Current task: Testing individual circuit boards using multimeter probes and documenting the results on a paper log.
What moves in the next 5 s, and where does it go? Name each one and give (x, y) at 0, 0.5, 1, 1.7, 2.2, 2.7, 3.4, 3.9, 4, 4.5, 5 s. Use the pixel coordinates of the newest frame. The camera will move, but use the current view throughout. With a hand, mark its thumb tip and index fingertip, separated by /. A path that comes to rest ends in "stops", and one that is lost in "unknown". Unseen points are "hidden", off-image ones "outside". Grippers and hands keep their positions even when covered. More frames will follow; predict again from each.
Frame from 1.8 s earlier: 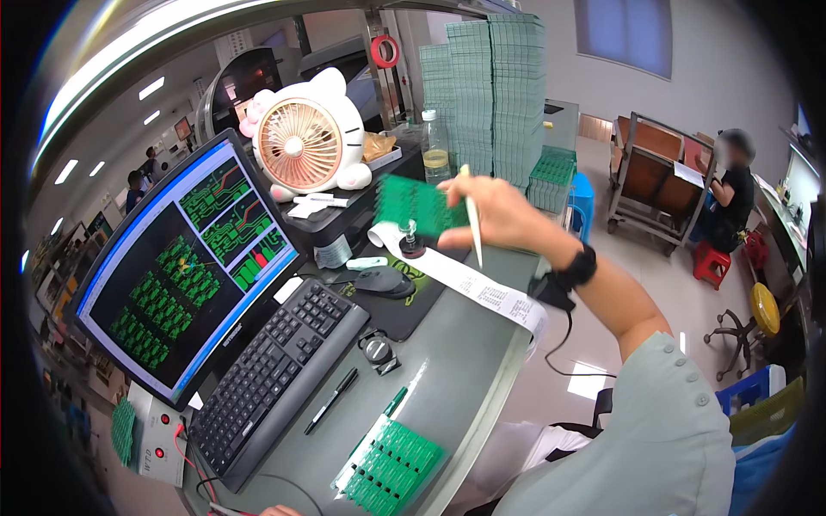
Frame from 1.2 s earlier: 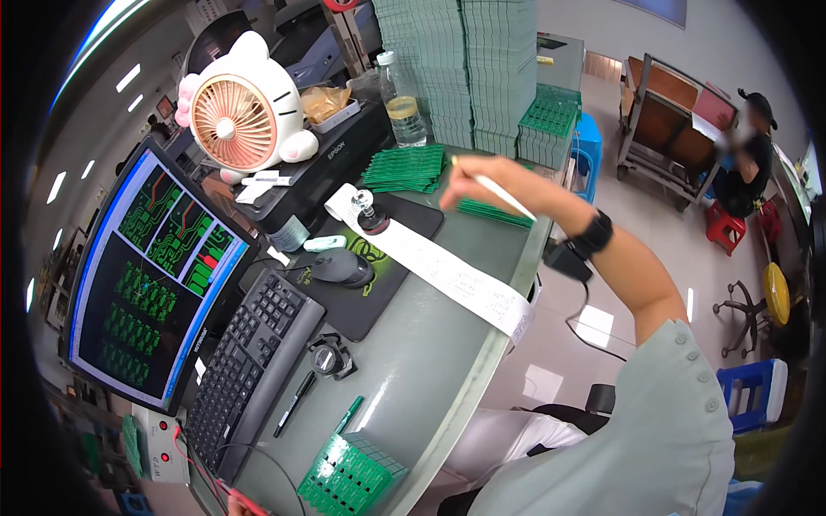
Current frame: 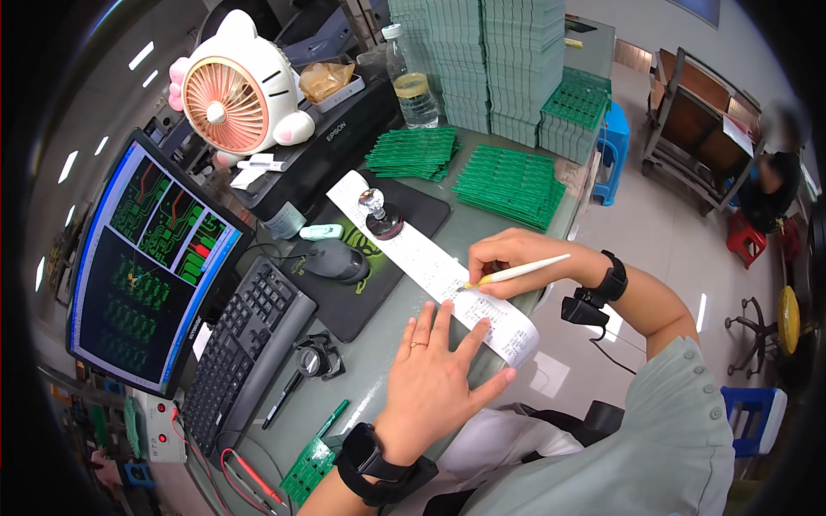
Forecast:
white craft knife with yellow collar: (516, 271) (545, 327) (452, 401) (288, 360) (294, 338) (289, 306) (278, 278) (276, 282) (280, 267) (342, 333) (328, 463)
red test probe: (259, 480) (259, 480) (259, 480) (217, 493) outside (193, 494) (197, 493) (203, 491) (202, 488) (211, 462) (229, 460)
grey test probe: hidden hidden hidden (223, 480) (204, 482) (186, 484) (188, 484) (200, 478) (200, 475) (203, 448) (219, 446)
black magnifying loupe: (318, 357) (318, 357) (318, 357) (318, 357) (318, 357) (318, 357) (318, 357) (318, 357) (318, 357) (327, 347) (289, 373)
left hand: (509, 375)/(483, 322) (426, 426)/(397, 377) (269, 484)/(241, 479) (234, 500)/(237, 498) (159, 510)/(169, 515) (189, 469)/(189, 457) (188, 469)/(199, 473) (190, 468)/(208, 466) (190, 466)/(205, 462) (205, 438)/(222, 425) (223, 440)/(236, 421)
right hand: (490, 296)/(484, 282) (494, 330)/(478, 311) (387, 399)/(370, 383) (234, 363)/(235, 356) (232, 340)/(232, 337) (259, 310)/(266, 303) (252, 284)/(262, 273) (252, 285)/(261, 276) (256, 265)/(269, 256) (348, 362)/(315, 325) (339, 486)/(287, 457)

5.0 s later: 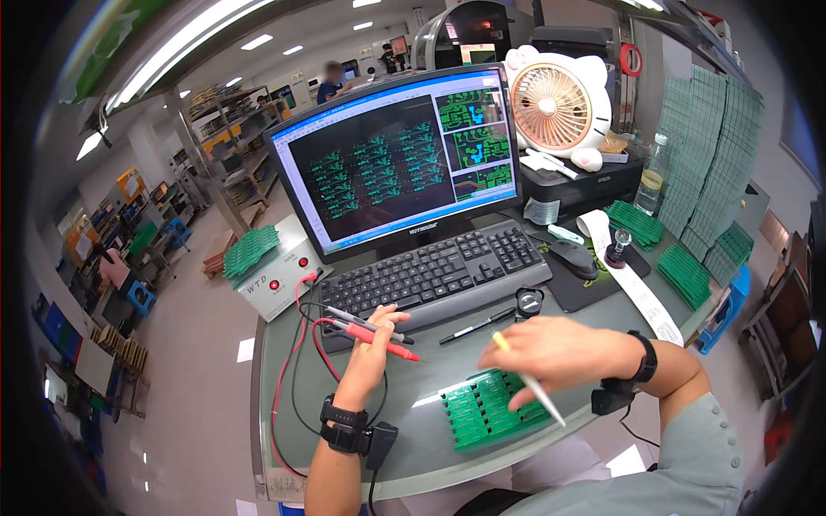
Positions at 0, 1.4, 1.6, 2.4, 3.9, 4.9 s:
white craft knife with yellow collar: (530, 381) (509, 383) (500, 382) (515, 397) (512, 400) (510, 405)
red test probe: (381, 342) (366, 381) (415, 402) (358, 399) (379, 423) (383, 426)
grey test probe: (369, 325) (379, 366) (432, 384) (503, 389) stops
green circuit board: (490, 406) (471, 411) (475, 419) stops
left hand: (388, 323)/(407, 318) (399, 371)/(396, 405) (445, 402)/(439, 426) (362, 374)/(380, 401) (415, 428)/(399, 410) (418, 431)/(400, 418)
right hand: (516, 408)/(489, 362) (470, 422)/(464, 380) (430, 387)/(433, 376) (472, 412)/(485, 406) (468, 411)/(479, 400) (468, 416)/(478, 407)

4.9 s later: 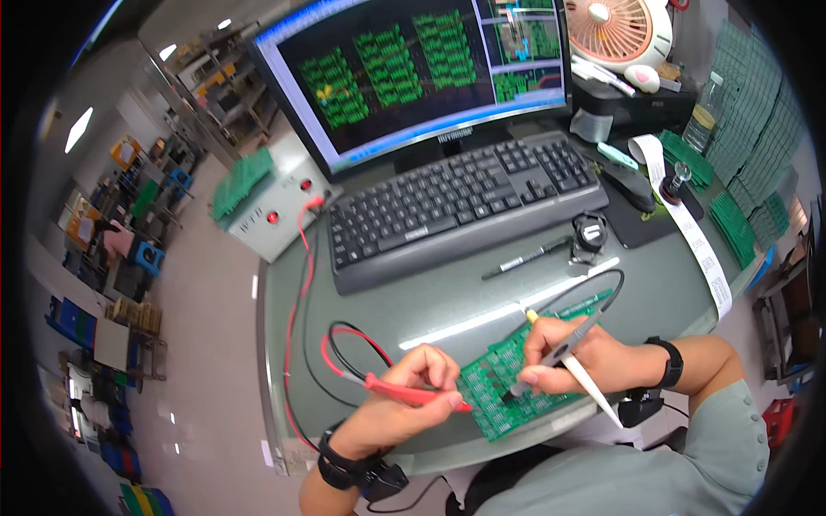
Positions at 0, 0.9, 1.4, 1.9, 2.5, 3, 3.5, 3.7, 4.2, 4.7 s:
white craft knife with yellow collar: (576, 368) (582, 365) (584, 366) (585, 367) (586, 356) (531, 393) (564, 373) (631, 377) (616, 392) (615, 406)
red test probe: (416, 395) (409, 396) (410, 398) (408, 396) (399, 394) (398, 370) (392, 393) (409, 404) (428, 409) (431, 412)
grey test probe: (560, 351) (563, 353) (565, 354) (566, 353) (564, 347) (396, 335) (391, 368) (414, 377) (439, 382) (442, 386)
green circuit board: (523, 377) (523, 377) (523, 377) (523, 377) (523, 377) (523, 377) (533, 376) (535, 355) (540, 357) (541, 360)
left hand: (460, 401)/(437, 384) (457, 400)/(432, 381) (458, 401)/(430, 382) (457, 400)/(429, 381) (452, 399)/(435, 372) (437, 368)/(426, 370) (409, 373)/(459, 419) (442, 404)/(479, 424) (467, 412)/(487, 428) (469, 412)/(488, 428)
right hand: (525, 382)/(535, 367) (528, 382)/(541, 368) (529, 384)/(547, 365) (530, 386)/(546, 367) (530, 376)/(542, 362) (523, 436)/(497, 379) (551, 414)/(530, 364) (569, 408)/(547, 368) (551, 407)/(548, 394) (550, 409)/(564, 398)

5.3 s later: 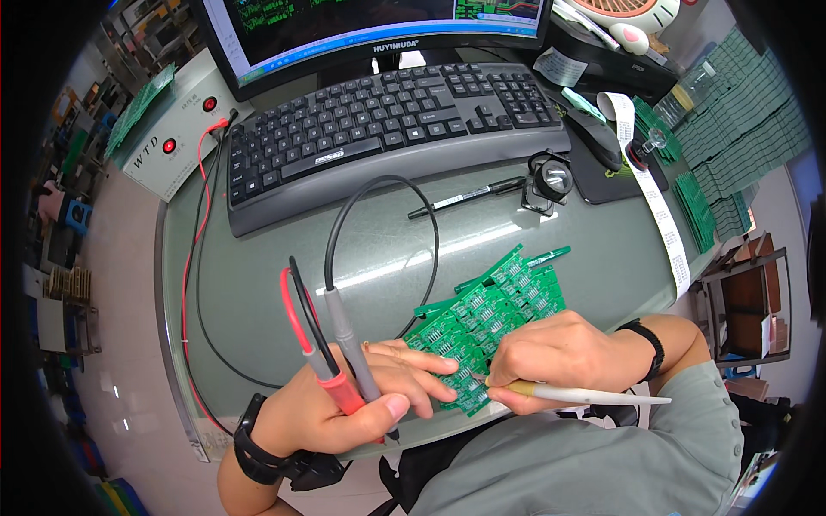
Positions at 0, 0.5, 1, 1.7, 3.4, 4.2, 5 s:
white craft knife with yellow collar: (581, 395) (574, 392) (579, 377) (578, 380) (574, 394) (569, 407) (584, 376)
red test probe: (351, 404) (359, 406) (359, 405) (361, 407) (361, 407) (364, 408) (375, 405)
grey test probe: (361, 370) (366, 370) (366, 366) (367, 368) (363, 367) (366, 369) (399, 364)
green circuit board: (484, 329) (486, 328) (483, 329) (482, 330) (482, 331) (483, 329) (503, 390)
left hand: (401, 402)/(423, 417) (409, 398)/(427, 410) (408, 396)/(426, 409) (410, 397)/(427, 410) (408, 394)/(424, 409) (411, 395)/(425, 407) (450, 398)/(419, 435)
right hand: (496, 391)/(518, 381) (489, 388)/(503, 374) (498, 384)/(505, 367) (498, 384)/(508, 371) (501, 389)/(519, 381) (497, 390)/(518, 382) (466, 404)/(458, 348)

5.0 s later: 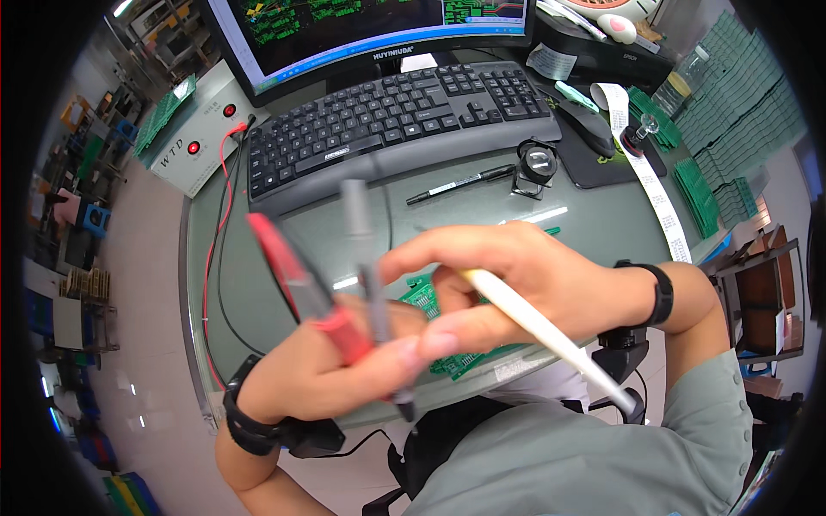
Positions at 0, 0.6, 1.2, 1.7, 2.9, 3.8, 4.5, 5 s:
white craft knife with yellow collar: (542, 329) (549, 278) (549, 280) (547, 280) (503, 241) (616, 316) (697, 188) (685, 139)
red test probe: (357, 351) (330, 317) (342, 336) (347, 343) (308, 307) (628, 328) (382, 224) (374, 221)
grey test probe: (379, 316) (516, 263) (517, 266) (515, 268) (302, 257) (425, 215) (304, 205) (303, 207)
green circuit board: (465, 338) (469, 296) (468, 299) (467, 302) (471, 304) (554, 235) (690, 185) (679, 123)
left hand: (419, 345)/(398, 387) (389, 321)/(359, 304) (398, 342)/(382, 316) (407, 349)/(383, 326) (327, 254)/(361, 277) (420, 188)/(462, 228) (301, 181)/(334, 177) (314, 191)/(338, 190)
right hand: (425, 342)/(428, 303) (478, 285)/(503, 265) (480, 289)/(504, 269) (479, 290)/(504, 270) (485, 272)/(481, 223) (616, 400)/(558, 241) (684, 201)/(700, 184) (679, 148)/(692, 129)

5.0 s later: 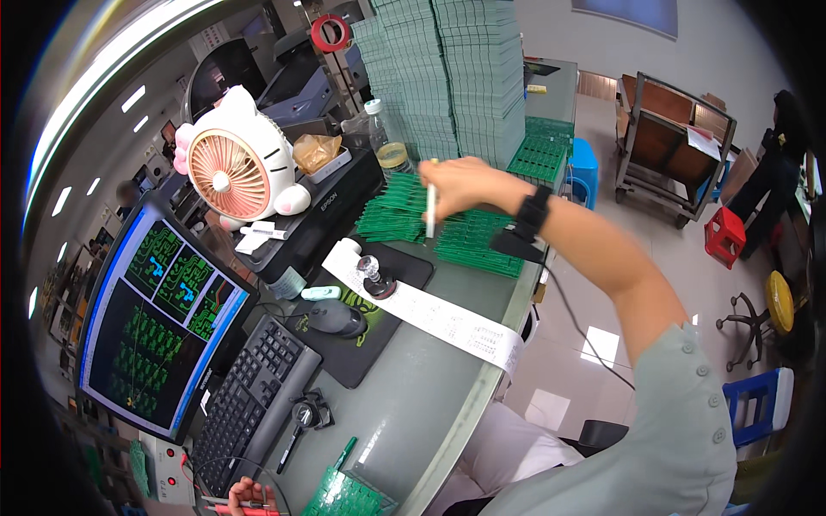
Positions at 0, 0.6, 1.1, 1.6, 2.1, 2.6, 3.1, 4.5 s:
white craft knife with yellow collar: (431, 204) (489, 235) (525, 348) (497, 289) (485, 296) (538, 310) (377, 454) (293, 327)
green circuit board: (416, 197) (474, 231) (483, 238) stops
left hand: (235, 491)/(244, 485) (227, 489)/(243, 498) outside (482, 389)/(469, 353) (491, 386)/(472, 350) (475, 409)/(458, 366) (223, 483)/(228, 487) (234, 486)/(241, 492)
right hand: (431, 222)/(433, 183) (484, 266)/(489, 221) (493, 361)/(475, 345) (462, 316)/(453, 316) (457, 323)/(465, 315) (487, 326)/(496, 323) (318, 477)/(325, 466) (281, 331)/(281, 324)

